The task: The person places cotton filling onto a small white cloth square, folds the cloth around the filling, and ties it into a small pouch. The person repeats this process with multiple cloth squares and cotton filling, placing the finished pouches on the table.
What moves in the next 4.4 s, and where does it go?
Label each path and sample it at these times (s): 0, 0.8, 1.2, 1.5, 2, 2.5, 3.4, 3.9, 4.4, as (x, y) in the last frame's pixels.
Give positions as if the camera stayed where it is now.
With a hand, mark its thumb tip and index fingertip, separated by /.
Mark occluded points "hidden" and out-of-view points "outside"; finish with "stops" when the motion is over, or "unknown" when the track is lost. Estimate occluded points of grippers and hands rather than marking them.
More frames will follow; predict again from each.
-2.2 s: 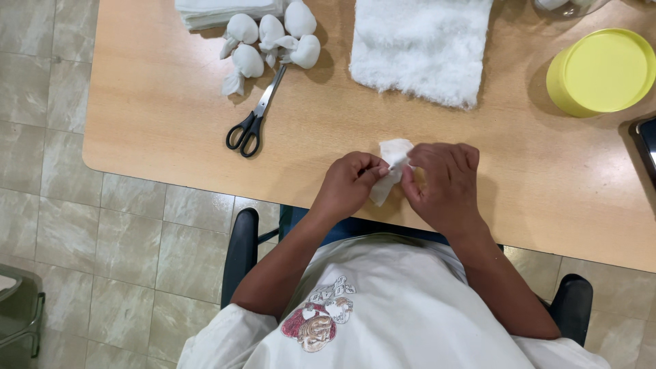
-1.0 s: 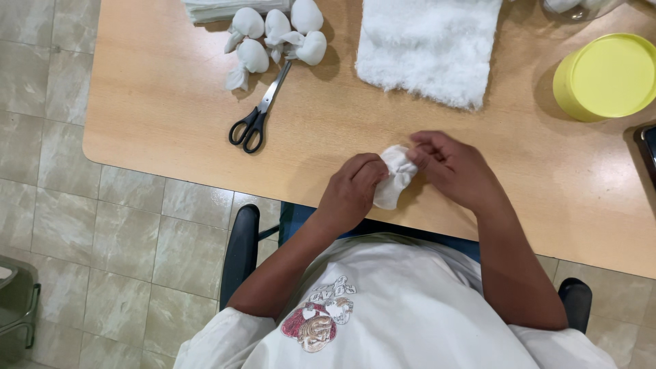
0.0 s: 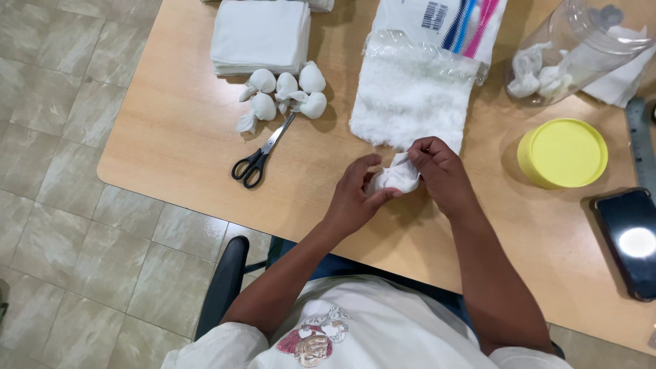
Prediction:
white cloth pouch with cotton filling: (398, 177) (394, 178) (380, 184) (380, 190) (384, 191) (383, 187) (392, 185) (391, 184) (388, 193)
left hand: (400, 192)/(378, 161) (394, 189)/(391, 178) (368, 196)/(369, 190) (370, 200)/(369, 199) (383, 183)/(383, 178) (371, 175)/(371, 176) (386, 171)/(386, 171) (387, 179)/(390, 180) (383, 173)/(389, 178)
right hand: (413, 151)/(411, 151) (391, 171)/(400, 165) (393, 181)/(393, 168) (387, 179)/(385, 176) (389, 188)/(404, 174) (388, 216)/(387, 184) (415, 206)/(406, 190) (405, 180)/(397, 178) (401, 162)/(397, 162)

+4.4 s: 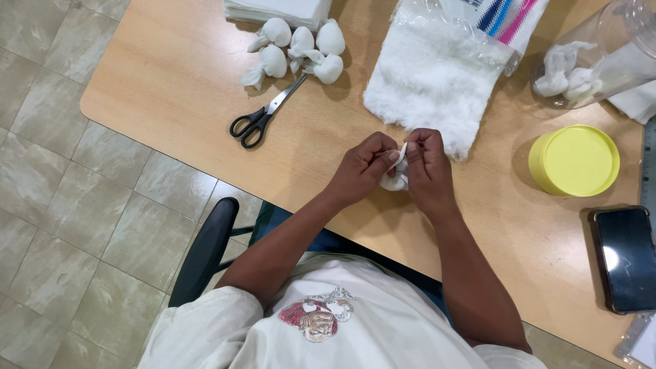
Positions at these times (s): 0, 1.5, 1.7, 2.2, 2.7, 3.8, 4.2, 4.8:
white cloth pouch with cotton filling: (396, 173) (403, 156) (397, 160) (386, 149) (389, 152) stops
left hand: (394, 150)/(399, 157) (394, 158)/(386, 157) (397, 168)/(388, 167) (383, 146)/(377, 149) (376, 144)/(374, 148) (386, 186)/(387, 180) (389, 187)/(378, 171) (378, 171)/(378, 171)
right hand: (415, 142)/(409, 142) (402, 170)/(413, 131) (405, 172)/(404, 137) (412, 154)/(415, 154) (405, 154)/(411, 155) (393, 170)/(398, 138) (399, 157)/(399, 147) (385, 175)/(386, 145)

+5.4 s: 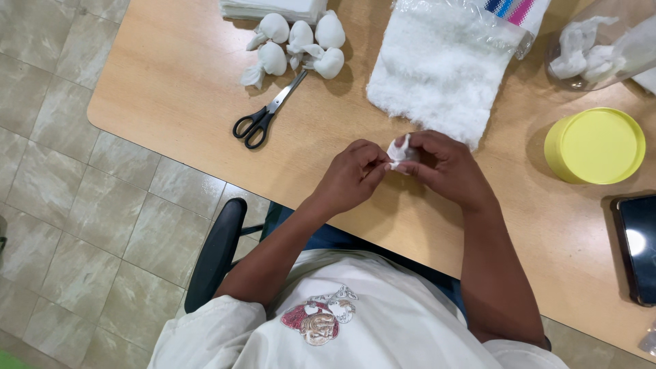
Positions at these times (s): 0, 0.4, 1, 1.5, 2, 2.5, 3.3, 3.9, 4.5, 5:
white cloth pouch with cotton filling: (400, 155) (398, 164) (391, 154) (396, 162) (387, 153) (386, 162) (396, 169) (400, 162) (393, 150) (393, 145)
left hand: (386, 167)/(384, 165) (390, 177)/(384, 168) (405, 156)/(399, 146) (410, 160)/(399, 155) (383, 163)/(387, 126) (392, 188)/(388, 142) (401, 187)/(403, 152) (396, 183)/(400, 183) (380, 151)/(386, 157) (382, 156)/(383, 158)
right hand: (396, 167)/(401, 152) (394, 157)/(407, 161) (409, 139)/(418, 150) (414, 130)/(413, 135) (395, 156)/(395, 146) (403, 158)/(408, 154) (414, 144)/(418, 147) (420, 131)/(405, 129) (403, 155)/(412, 125) (396, 155)/(399, 142)

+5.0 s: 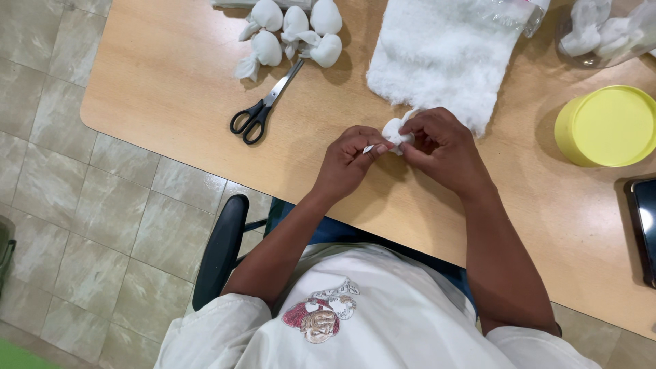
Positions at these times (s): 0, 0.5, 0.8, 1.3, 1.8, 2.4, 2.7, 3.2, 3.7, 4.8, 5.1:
white cloth pouch with cotton filling: (397, 134) (399, 135) (397, 140) (402, 152) (405, 146) (390, 139) (398, 133) (399, 156) (406, 160) (405, 137) (406, 133)
left hand: (386, 146)/(386, 149) (396, 162)/(394, 155) (392, 150)/(396, 145) (399, 152)/(400, 150) (408, 162)/(403, 161) (386, 142)/(382, 142) (392, 124)/(394, 117) (398, 127)/(407, 120) (400, 145)/(406, 141) (393, 145)/(397, 145) (395, 138)/(399, 135)
right hand: (400, 144)/(403, 131) (406, 146)/(411, 115) (404, 150)/(406, 130) (411, 137)/(413, 137) (423, 120)/(426, 125) (411, 128)/(413, 132) (395, 161)/(390, 154) (411, 129)/(412, 132) (419, 124)/(417, 127) (413, 138)/(426, 136) (409, 134)/(413, 135)

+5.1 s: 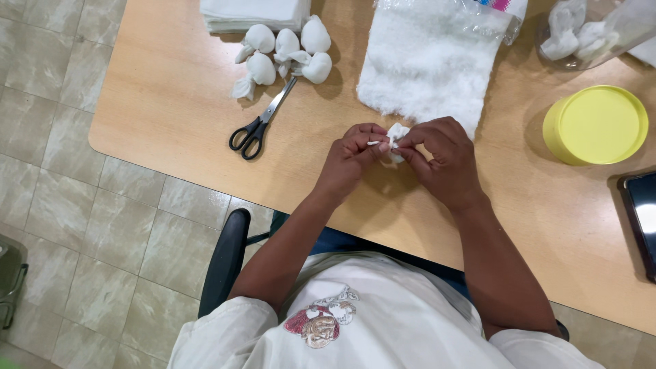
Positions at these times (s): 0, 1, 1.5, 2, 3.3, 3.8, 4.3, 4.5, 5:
white cloth pouch with cotton filling: (398, 141) (425, 115) (449, 104) (440, 114) (440, 117) (437, 117) (439, 113) (442, 107) (443, 110)
left hand: (388, 146)/(391, 144) (411, 110)/(405, 105) (435, 103)/(444, 89) (430, 118)/(421, 113) (436, 118)/(429, 113) (433, 113)/(426, 108) (440, 115)/(435, 98) (444, 114)/(442, 91) (447, 112)/(440, 96)
right hand: (400, 143)/(404, 143) (432, 130)/(441, 103) (443, 121)/(470, 93) (447, 127)/(459, 105) (442, 123)/(451, 120) (446, 119)/(453, 115) (449, 114)/(453, 111) (455, 110)/(460, 101) (443, 121)/(465, 95)

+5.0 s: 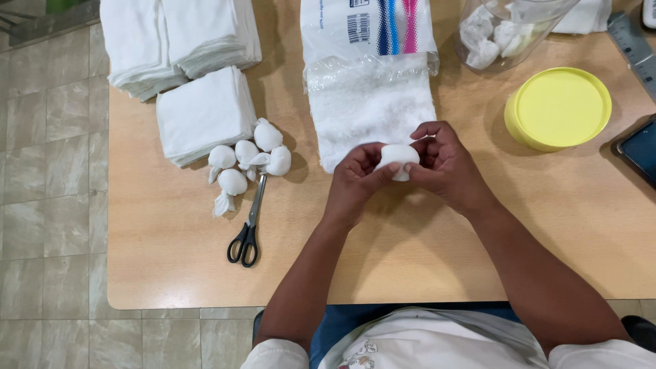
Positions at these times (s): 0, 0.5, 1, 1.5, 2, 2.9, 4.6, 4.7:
white cloth pouch with cotton filling: (399, 161) (399, 176) (401, 161) (403, 156) (391, 171) (365, 153) hidden hidden
left hand: (400, 165)/(389, 150) (390, 171)/(383, 172) (401, 172)/(391, 154) (405, 175)/(382, 139) (391, 169)/(382, 151) (357, 142)/(369, 148) (340, 151)/(342, 146) (317, 150)/(306, 140)
right hand: (403, 170)/(413, 138) (401, 197)/(397, 158) (412, 174)/(417, 149) (412, 164)/(421, 146) (381, 196)/(380, 154) (370, 164)/(364, 143) unknown

